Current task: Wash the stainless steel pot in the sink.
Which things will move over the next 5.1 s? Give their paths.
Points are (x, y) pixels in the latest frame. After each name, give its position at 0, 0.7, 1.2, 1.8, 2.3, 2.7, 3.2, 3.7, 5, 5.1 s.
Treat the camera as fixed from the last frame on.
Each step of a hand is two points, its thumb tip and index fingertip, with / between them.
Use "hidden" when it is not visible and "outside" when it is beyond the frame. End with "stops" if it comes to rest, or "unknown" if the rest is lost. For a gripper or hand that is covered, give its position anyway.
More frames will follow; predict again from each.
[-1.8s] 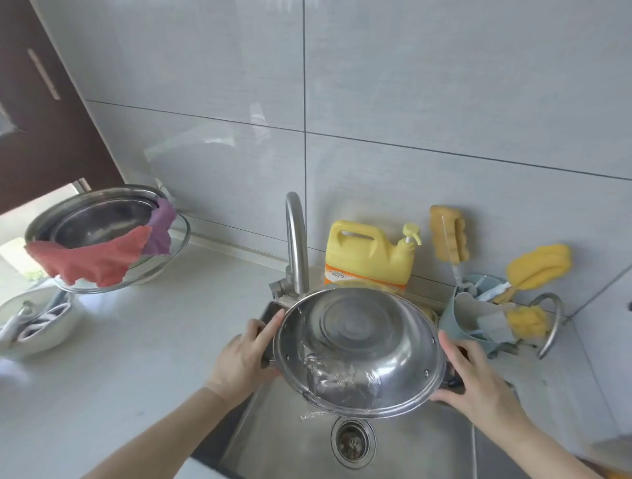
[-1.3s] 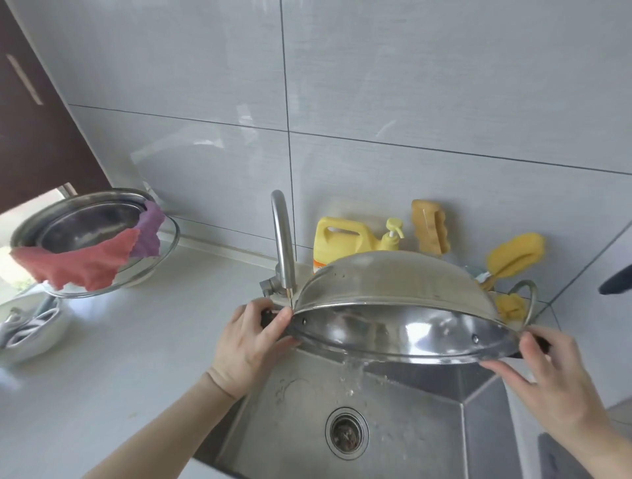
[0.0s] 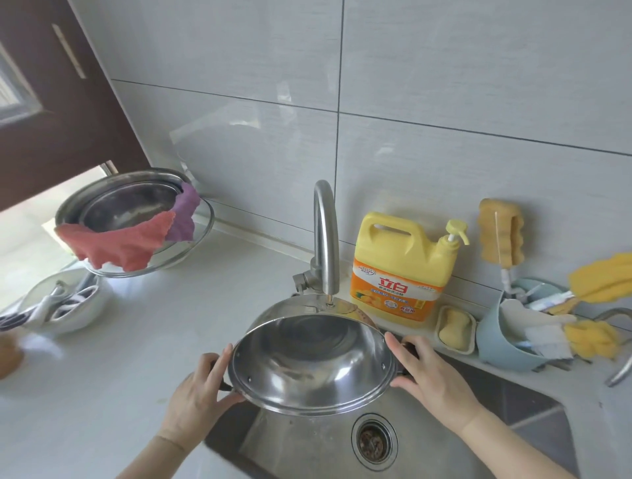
stainless steel pot with black handles: (312, 358) (369, 353) (302, 355) (402, 365) (412, 370) (337, 359) (324, 354) (375, 357) (468, 385) (472, 386)
left hand: (246, 385)/(232, 342) (290, 374)/(281, 314) (235, 404)/(222, 328) (316, 372)/(310, 321) (320, 382)/(320, 322) (263, 381)/(252, 330) (250, 397)/(237, 323) (289, 392)/(284, 315) (349, 380)/(351, 324) (352, 380)/(351, 324)
right hand: (399, 401)/(391, 320) (440, 386)/(451, 325) (386, 397)/(378, 320) (480, 421)/(493, 343) (500, 433)/(514, 350) (422, 416)/(415, 327) (407, 397)/(401, 320) (460, 429)/(455, 330) (570, 437)/(575, 380) (569, 440)/(578, 384)

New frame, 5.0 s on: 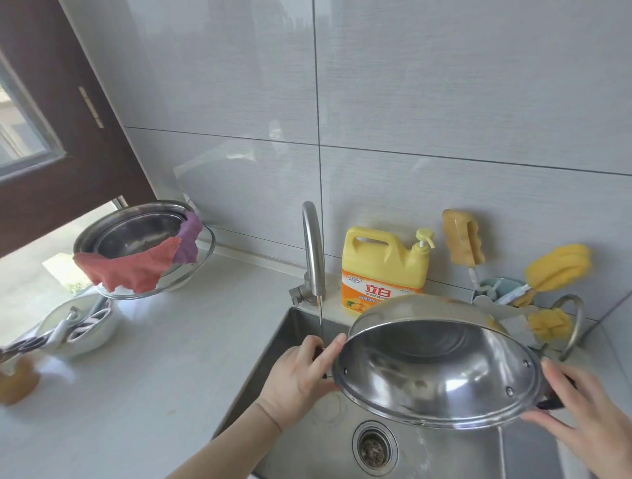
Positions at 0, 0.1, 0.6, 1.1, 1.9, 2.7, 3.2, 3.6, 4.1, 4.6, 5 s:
stainless steel pot with black handles: (437, 363) (440, 364) (388, 361) (302, 356) (385, 359) (322, 361) (414, 359) (444, 316) (545, 205) (477, 266) (419, 399)
left hand: (339, 371)/(336, 317) (342, 370)/(336, 317) (305, 394)/(297, 325) (238, 382)/(229, 338) (304, 381)/(297, 312) (251, 405)/(243, 331) (323, 360)/(318, 305) (324, 328)/(322, 274) (321, 253)/(287, 169) (322, 305)/(316, 210) (332, 414)/(336, 321)
right hand: (521, 398)/(527, 354) (520, 400)/(529, 357) (464, 394)/(470, 331) (381, 389)/(368, 317) (473, 437)/(457, 332) (404, 407)/(394, 328) (505, 392)/(513, 340) (556, 365)/(598, 316) outside (598, 344)/outside (525, 434)/(483, 327)

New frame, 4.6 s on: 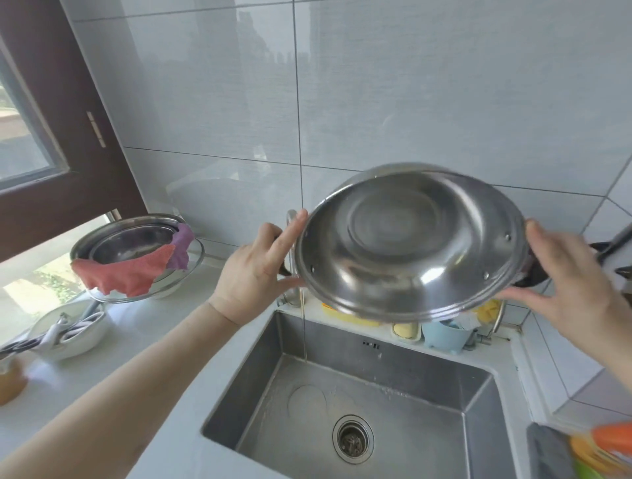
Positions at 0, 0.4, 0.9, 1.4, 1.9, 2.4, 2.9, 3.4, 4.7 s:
stainless steel pot with black handles: (410, 242) (383, 365) (336, 368) (297, 377) (303, 345) (326, 364) (329, 339) (363, 331) (390, 409)
left hand: (304, 283)/(299, 204) (313, 384)/(315, 308) (265, 376)/(285, 321) (229, 365)/(256, 319) (235, 348)/(257, 293) (256, 355)/(283, 307) (268, 355)/(275, 294) (292, 362)/(287, 305) (326, 421)/(335, 359)
right hand: (491, 294)/(526, 209) (463, 385)/(431, 305) (407, 375)/(380, 318) (364, 400)/(347, 341) (365, 369)/(354, 308) (396, 392)/(373, 332) (390, 367)/(384, 300) (439, 368)/(434, 304) (451, 444)/(445, 372)

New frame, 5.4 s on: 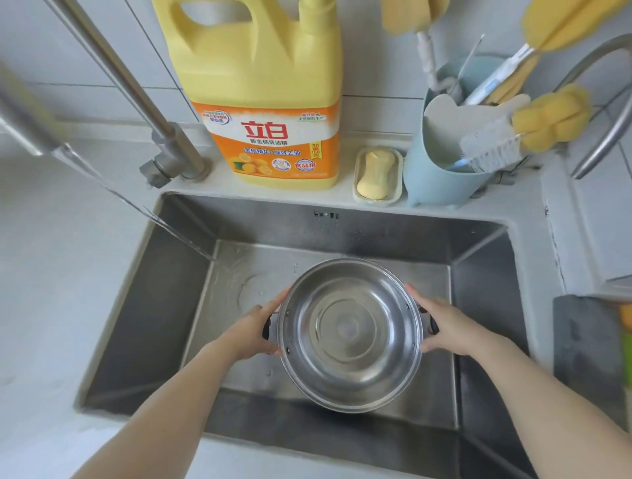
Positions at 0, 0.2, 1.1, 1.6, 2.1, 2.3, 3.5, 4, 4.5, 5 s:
stainless steel pot with black handles: (350, 334) (352, 336) (352, 337) (348, 338) (335, 317) (334, 302) hidden (396, 87) outside hidden
left hand: (282, 351)/(291, 285) (283, 346)/(290, 291) (229, 250)/(200, 218) (282, 369)/(282, 288) (261, 361)/(243, 255) (228, 367)/(189, 223) unknown
right hand: (417, 348)/(405, 280) (419, 352)/(409, 285) (418, 355)/(411, 287) (410, 379)/(412, 291) (413, 363)/(434, 258) (453, 367)/(509, 223) unknown

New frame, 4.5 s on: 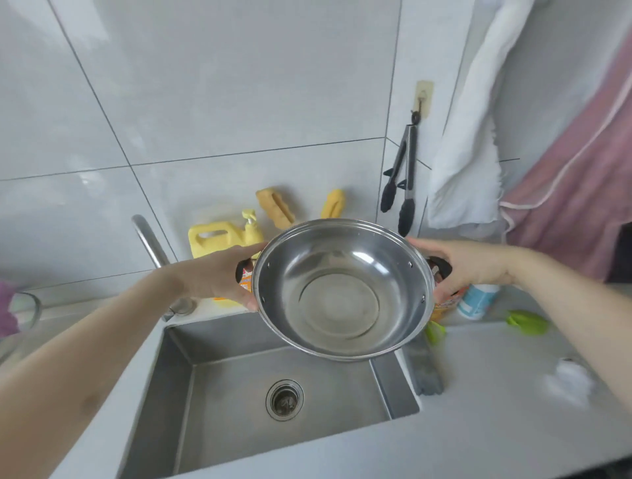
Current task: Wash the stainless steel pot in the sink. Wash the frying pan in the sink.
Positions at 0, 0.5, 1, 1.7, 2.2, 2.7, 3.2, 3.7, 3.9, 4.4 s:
stainless steel pot with black handles: (343, 289) outside hidden hidden hidden hidden hidden hidden hidden hidden
left hand: (261, 307)/(286, 245) (579, 386)/outside unknown
right hand: (432, 308)/(392, 249) outside unknown

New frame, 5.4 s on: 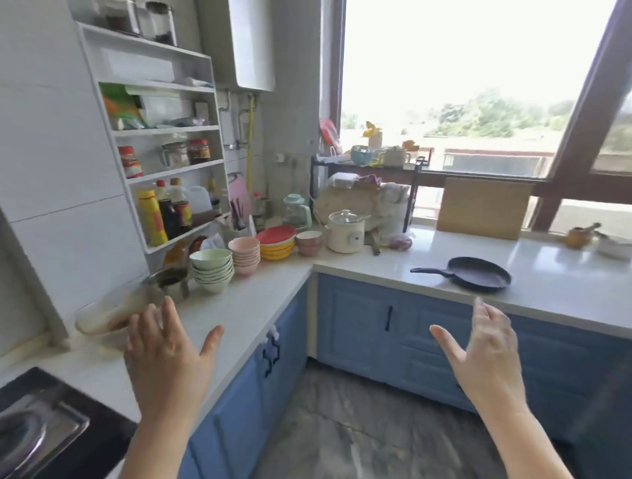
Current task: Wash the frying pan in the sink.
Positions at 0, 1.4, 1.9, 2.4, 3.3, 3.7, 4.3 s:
black frying pan: (478, 274) (478, 274) (478, 274) (482, 275) (539, 272) outside outside
left hand: (214, 335)/(161, 311) (477, 233)/(452, 220) (472, 262)/(451, 248) (465, 279)/(452, 259) (510, 268)/(528, 248) outside outside
right hand: (436, 329)/(482, 303) (550, 253)/(573, 241) (514, 273)/(524, 263) (509, 283)/(508, 262) (562, 290)/(577, 274) outside outside

